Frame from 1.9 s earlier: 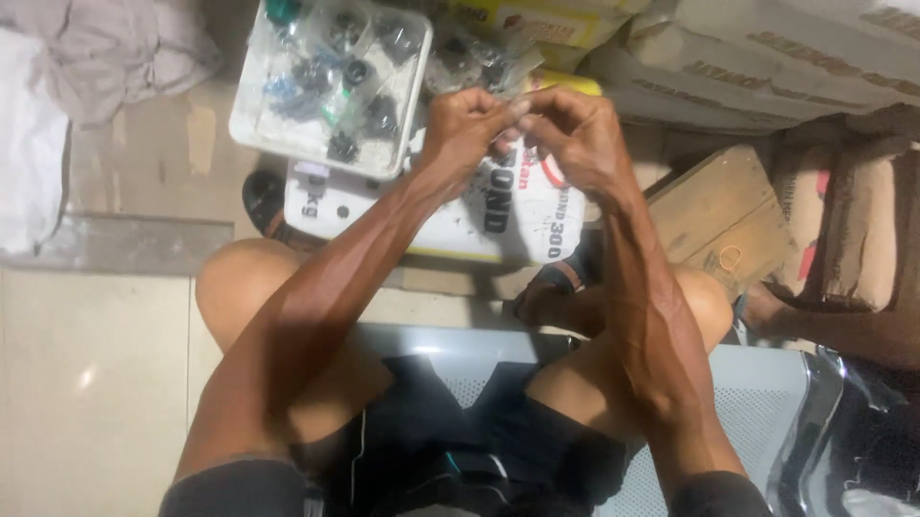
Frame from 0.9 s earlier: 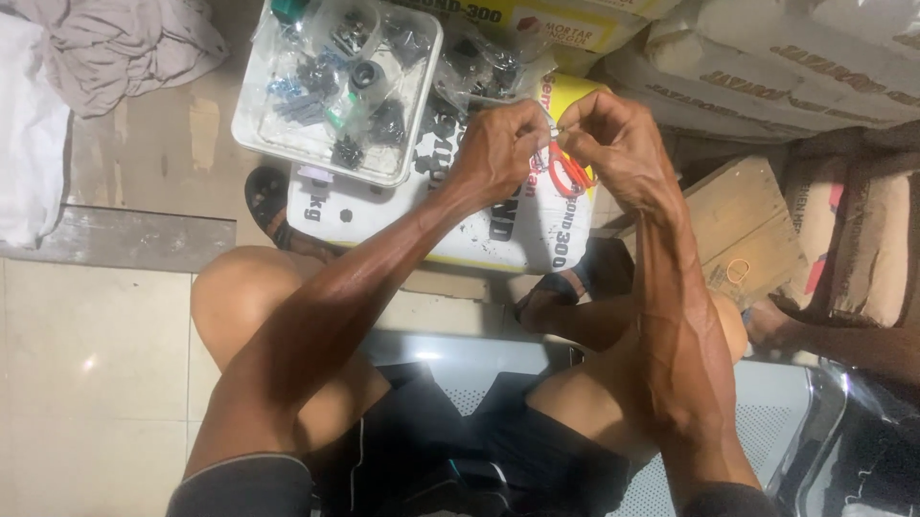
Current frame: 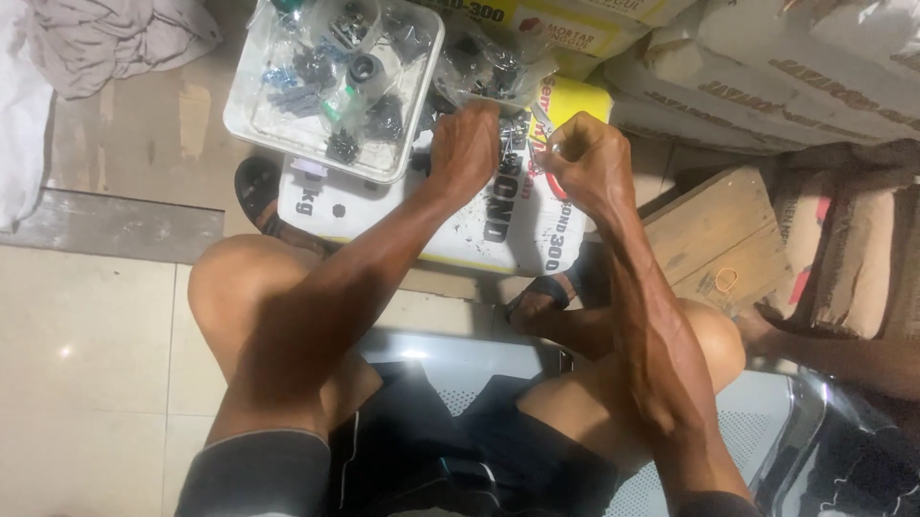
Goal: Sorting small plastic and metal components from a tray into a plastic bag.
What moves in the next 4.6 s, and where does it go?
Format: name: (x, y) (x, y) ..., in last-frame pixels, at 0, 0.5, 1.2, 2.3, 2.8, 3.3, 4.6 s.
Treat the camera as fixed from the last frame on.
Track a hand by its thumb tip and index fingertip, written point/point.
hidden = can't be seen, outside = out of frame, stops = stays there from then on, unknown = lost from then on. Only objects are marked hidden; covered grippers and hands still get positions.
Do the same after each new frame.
left hand: (483, 131)/(492, 138) (486, 131)/(483, 146) (500, 148)/(498, 145) (518, 114)/(519, 126) (503, 131)/(514, 138) (473, 123)/(482, 134) (507, 133)/(503, 143)
right hand: (545, 158)/(552, 148) (523, 175)/(522, 166) (536, 160)/(539, 149) (556, 126)/(546, 125) (536, 148)/(526, 144) (553, 157)/(540, 154) (545, 135)/(543, 134)

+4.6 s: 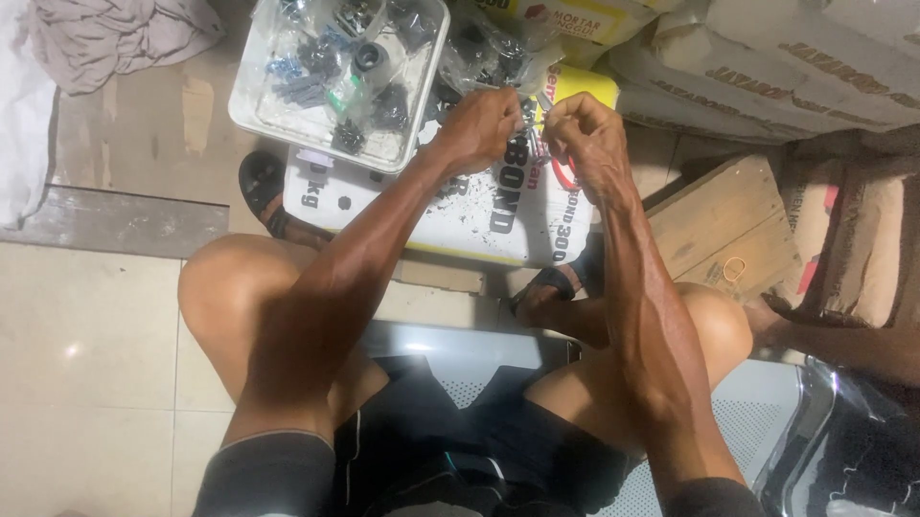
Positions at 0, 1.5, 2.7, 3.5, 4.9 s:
left hand: (513, 121)/(509, 131) (539, 117)/(526, 109) (488, 119)/(491, 118) (542, 134)/(547, 146) (536, 104)/(538, 110)
right hand: (552, 122)/(550, 121) (547, 125)/(549, 134) (549, 139)/(560, 143) (577, 134)/(579, 131) (560, 142)/(559, 143)

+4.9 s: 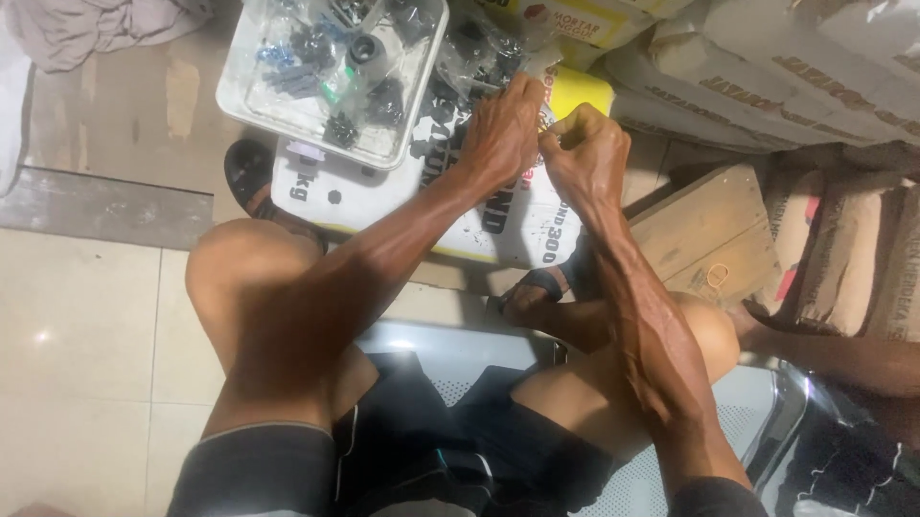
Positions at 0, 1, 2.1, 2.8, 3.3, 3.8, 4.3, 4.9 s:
left hand: (534, 102)/(536, 108) (504, 87)/(507, 97) (526, 121)/(545, 118) (510, 81)/(516, 95) (501, 95)/(502, 86) (505, 94)/(508, 90) (520, 100)/(518, 98) (575, 140)/(565, 156)
right hand: (557, 142)/(557, 143) (515, 120)/(524, 121) (558, 117)/(563, 117) (528, 120)/(538, 119) (539, 144)/(533, 142) (544, 145)/(546, 155) (497, 127)/(515, 128) (611, 133)/(612, 128)

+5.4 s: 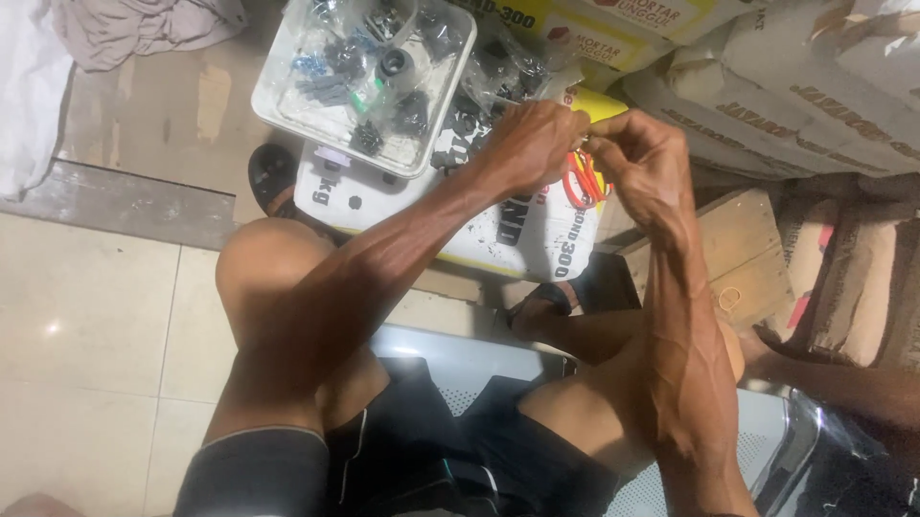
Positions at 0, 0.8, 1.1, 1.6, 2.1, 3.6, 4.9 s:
left hand: (570, 126)/(560, 151) (529, 103)/(531, 114) (526, 111)/(526, 117) (546, 102)/(547, 105) (546, 112)/(543, 114) (534, 111)/(537, 129) (520, 121)/(521, 131)
right hand: (594, 143)/(592, 141) (581, 150)/(593, 162) (583, 163)/(574, 165) (543, 124)/(552, 139) (538, 137)/(535, 154) (562, 135)/(562, 133) (512, 147)/(513, 162)

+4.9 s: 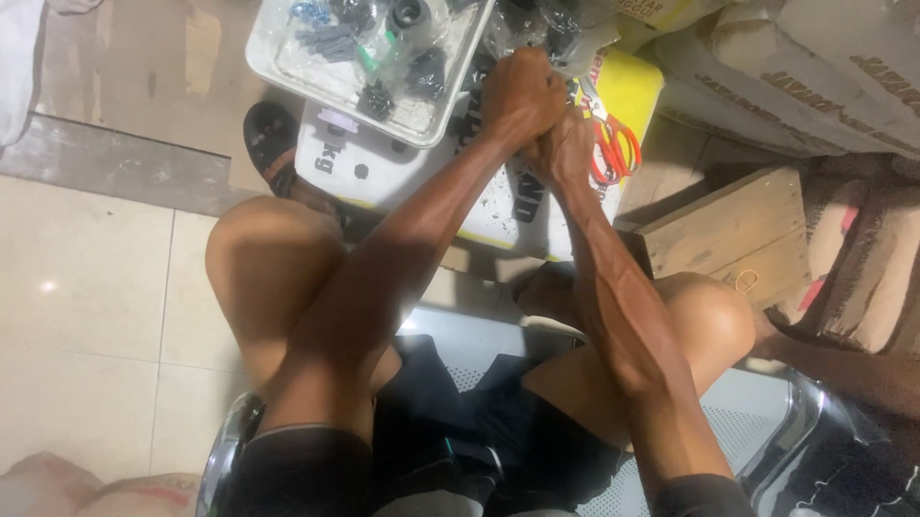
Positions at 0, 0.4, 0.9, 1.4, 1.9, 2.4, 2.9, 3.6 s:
small metal nail: hidden (612, 108) (573, 85) (571, 98) hidden hidden hidden hidden
small metal nail: hidden hidden hidden hidden hidden hidden (648, 99) (577, 113)
left hand: (547, 82)/(548, 94) (593, 102)/(587, 111) (545, 91)/(554, 107) (561, 82)/(557, 58) (523, 80)/(526, 72) (526, 78)/(525, 73) (613, 89)/(610, 110) (552, 112)/(557, 120)
right hand: (536, 112)/(536, 130) (630, 111)/(632, 107) (578, 96)/(576, 103) (586, 106)/(583, 97) (591, 128)/(580, 146) (537, 110)/(541, 116) (681, 96)/(672, 91) (587, 120)/(584, 117)

